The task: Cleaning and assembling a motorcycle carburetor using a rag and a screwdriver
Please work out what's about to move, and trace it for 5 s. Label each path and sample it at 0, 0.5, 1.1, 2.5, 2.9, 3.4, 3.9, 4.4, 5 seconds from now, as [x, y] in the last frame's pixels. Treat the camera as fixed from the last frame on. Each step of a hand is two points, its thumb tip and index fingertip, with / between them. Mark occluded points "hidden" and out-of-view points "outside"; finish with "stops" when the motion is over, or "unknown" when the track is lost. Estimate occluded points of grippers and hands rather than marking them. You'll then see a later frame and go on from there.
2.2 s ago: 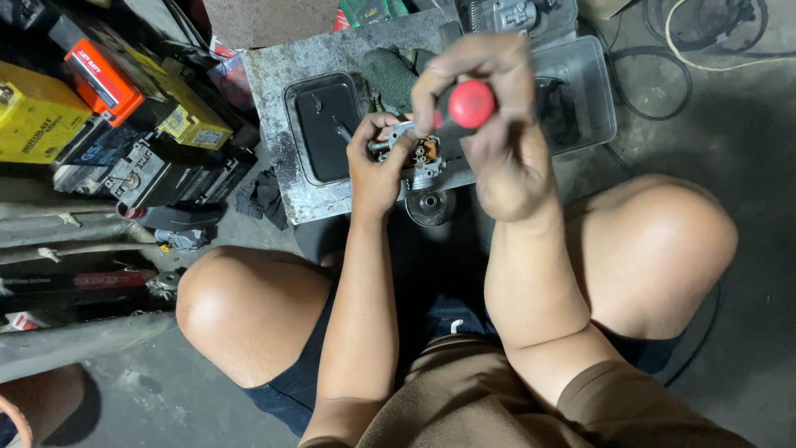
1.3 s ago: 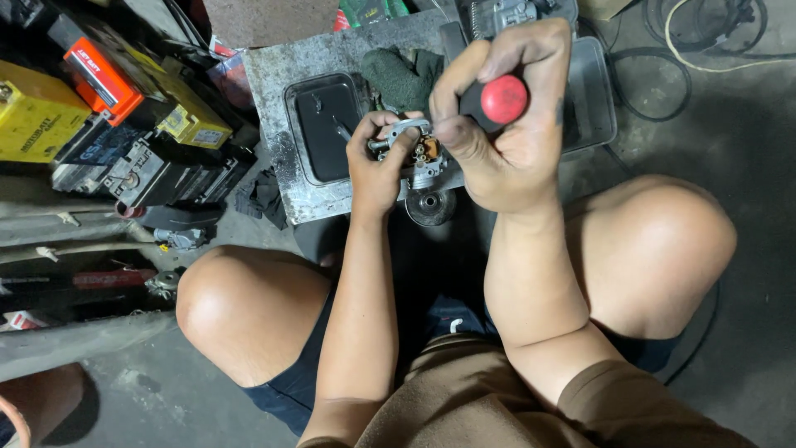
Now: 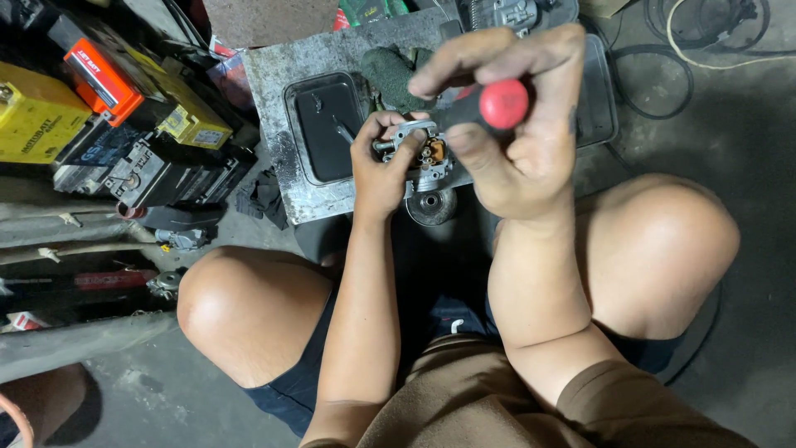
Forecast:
metal carburetor body with orange floats: [422, 152] [419, 152] [421, 151] [415, 155] [413, 150] [403, 145] stops
red and black screwdriver: hidden hidden hidden [462, 101] [475, 76] [454, 63] [430, 85] [438, 87] [449, 78]
left hand: [418, 130]/[406, 131] [414, 129]/[403, 131] [417, 130]/[405, 131] [411, 126]/[400, 126] [404, 129]/[395, 127] [373, 122]/[383, 124] [371, 120]/[381, 125] stops
right hand: [458, 132]/[495, 76] [446, 128]/[507, 77] [454, 120]/[492, 69] [410, 126]/[415, 112] [439, 104]/[430, 82] [457, 89]/[452, 74] [454, 116]/[440, 73] [457, 86]/[444, 76] [434, 80]/[450, 98]

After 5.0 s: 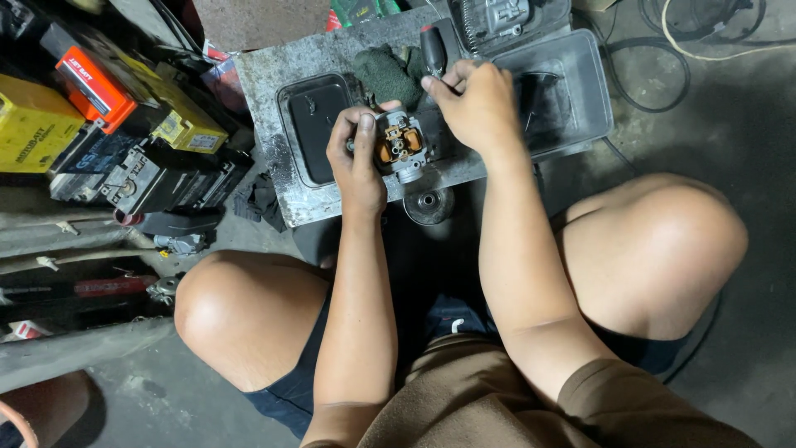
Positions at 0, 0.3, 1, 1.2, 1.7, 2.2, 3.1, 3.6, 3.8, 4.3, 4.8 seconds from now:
metal carburetor body with orange floats: [400, 144] [404, 144] [412, 141] [412, 140] [411, 141] [409, 140] [407, 140] [402, 124] [405, 116] [414, 107] [393, 122]
left hand: [367, 117]/[378, 128] [373, 115]/[382, 128] [375, 106]/[391, 120] [377, 105]/[392, 125] [374, 108]/[388, 125] [371, 106]/[387, 122] [366, 107]/[384, 121] [353, 101]/[379, 112] [323, 110]/[373, 100] [348, 97]/[388, 87] [346, 105]/[380, 101]
right hand: [426, 79]/[442, 96] [458, 75]/[450, 62] [425, 137]/[419, 113] [429, 154]/[421, 113] [426, 154]/[419, 115] [422, 158]/[417, 112] [421, 121]/[416, 112] [405, 180]/[402, 85] [410, 166]/[413, 71] [417, 147]/[421, 67] [451, 72]/[449, 45]

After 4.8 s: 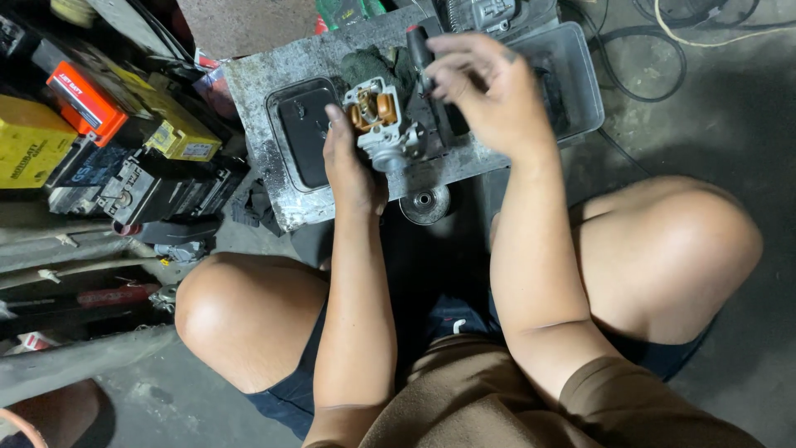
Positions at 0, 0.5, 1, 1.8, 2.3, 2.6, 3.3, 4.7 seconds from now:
metal carburetor body with orange floats: [379, 124] [379, 140] [380, 141] [377, 145] [382, 145] [381, 144] [378, 141] [365, 151]
grey metal float bowl cover: [494, 11] [494, 11] [494, 11] [472, 5] outside [381, 43] [334, 119] [333, 132]
left hand: [331, 110]/[366, 104] [319, 120]/[387, 109] [334, 118]/[376, 109] [343, 124]/[358, 126] [348, 121]/[363, 126] [348, 122]/[361, 128] [328, 126]/[350, 113] [334, 148]/[334, 119]
right hand: [433, 73]/[430, 46] [495, 50]/[494, 78] [485, 17]/[512, 12] [476, 16]/outside outside [458, 28]/[416, 13] [353, 117]/[392, 93] [422, 88]/[431, 77]

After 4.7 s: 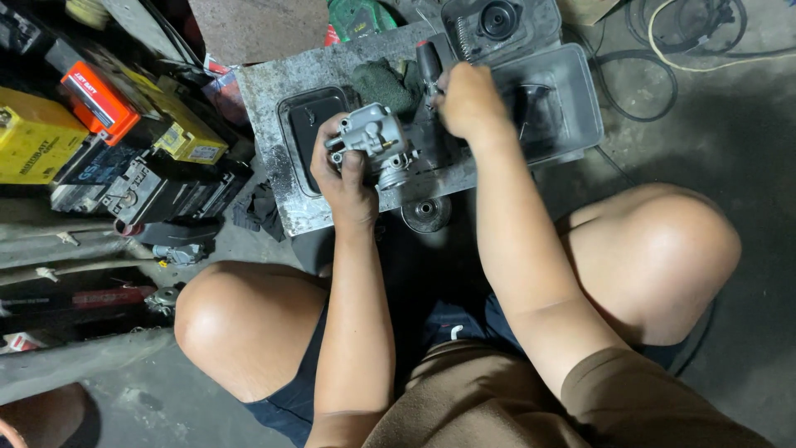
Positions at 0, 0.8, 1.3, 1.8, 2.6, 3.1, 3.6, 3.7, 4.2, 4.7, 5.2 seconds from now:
red and black screwdriver: [434, 90] [423, 89] [402, 101] [394, 106] stops
grey metal float bowl cover: [371, 134] [371, 134] [375, 134] [372, 132] [378, 135] [370, 130] [363, 122] [361, 121] [361, 121] [366, 123] [377, 136]
small metal screw: hidden hidden hidden hidden hidden [401, 63] [394, 137] [386, 142] [380, 145] [390, 148] [401, 164]
left hand: [352, 153]/[351, 126] [352, 151]/[352, 123] [355, 150]/[357, 121] [346, 148]/[351, 122] [359, 148]/[354, 125] [348, 144]/[350, 122] [348, 131]/[346, 117] [348, 131]/[345, 119] [343, 128]/[341, 121] [348, 131]/[346, 121] [363, 159]/[356, 121]
right hand: [432, 99]/[440, 90] [434, 102]/[424, 105] [408, 101]/[413, 124] [447, 100]/[419, 94] [444, 89]/[425, 98] [407, 60]/[400, 58] [403, 142]/[399, 135] [394, 144]/[387, 134] [382, 145]/[377, 140] [403, 150]/[397, 141] [397, 121]/[385, 109]

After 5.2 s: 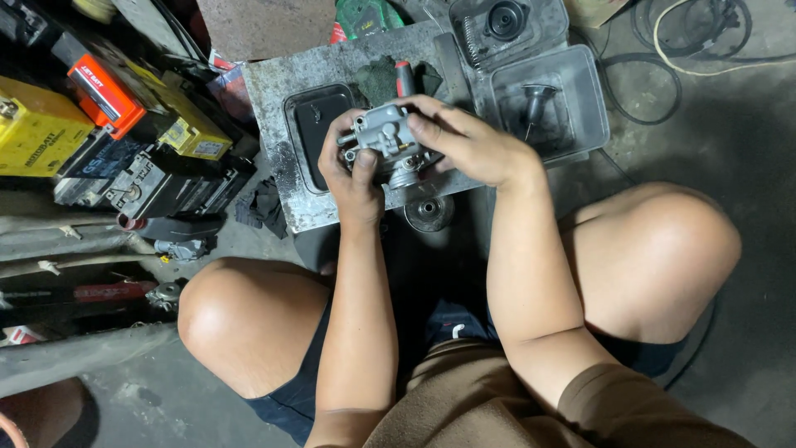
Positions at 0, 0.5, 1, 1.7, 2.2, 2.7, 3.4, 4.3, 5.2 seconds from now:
metal carburetor body with orange floats: [394, 157] [399, 150] [391, 152] [389, 150] [388, 150] [386, 152] [388, 153] [407, 152] [414, 153]
red and black screwdriver: [405, 90] [405, 90] [405, 90] [410, 110] [435, 67] [414, 82] [418, 108] [483, 131] [501, 160]
grey metal float bowl cover: [386, 132] [388, 124] [384, 130] [382, 129] [379, 128] [377, 129] [377, 129] [397, 127] [405, 134]
left hand: [371, 155]/[364, 117] [385, 143]/[362, 102] [374, 137]/[364, 119] [378, 134]/[357, 110] [371, 133]/[359, 121] [370, 128]/[358, 123] [369, 129]/[360, 125] [396, 130]/[381, 121] [412, 136]/[397, 123]
right hand: [407, 118]/[393, 106] [404, 126]/[394, 100] [448, 80]/[457, 68] [429, 148]/[423, 128] [432, 88]/[437, 83] [409, 105]/[414, 82] [402, 131]/[415, 110] [514, 136]/[463, 52] [481, 185]/[498, 131]

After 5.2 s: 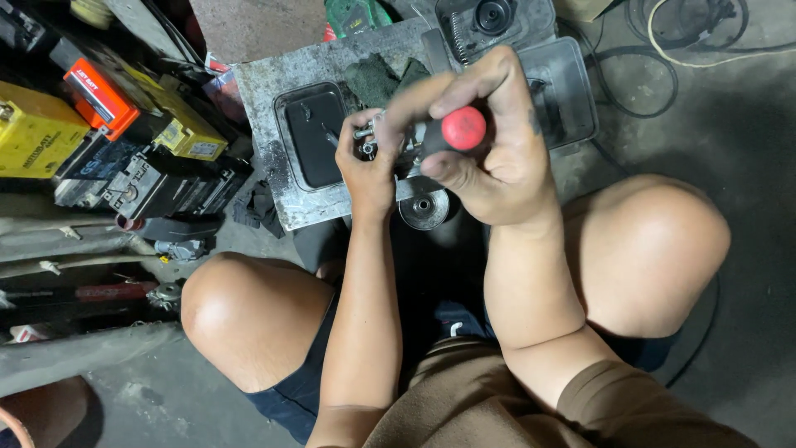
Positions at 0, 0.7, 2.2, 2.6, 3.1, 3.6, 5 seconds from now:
red and black screwdriver: [442, 137] [410, 136] [403, 138] [412, 144] [408, 152] [433, 127] [412, 133]
left hand: [395, 129]/[380, 117] [388, 129]/[368, 114] [386, 132]/[368, 116] [382, 131]/[365, 115] [379, 137]/[368, 112] [385, 129]/[367, 117] [387, 129]/[367, 114]
right hand: [433, 165]/[453, 114] [404, 172]/[396, 78] [437, 129]/[398, 85] [385, 176]/[413, 113] [398, 187]/[421, 128] [404, 140]/[415, 124] [393, 153]/[417, 116]

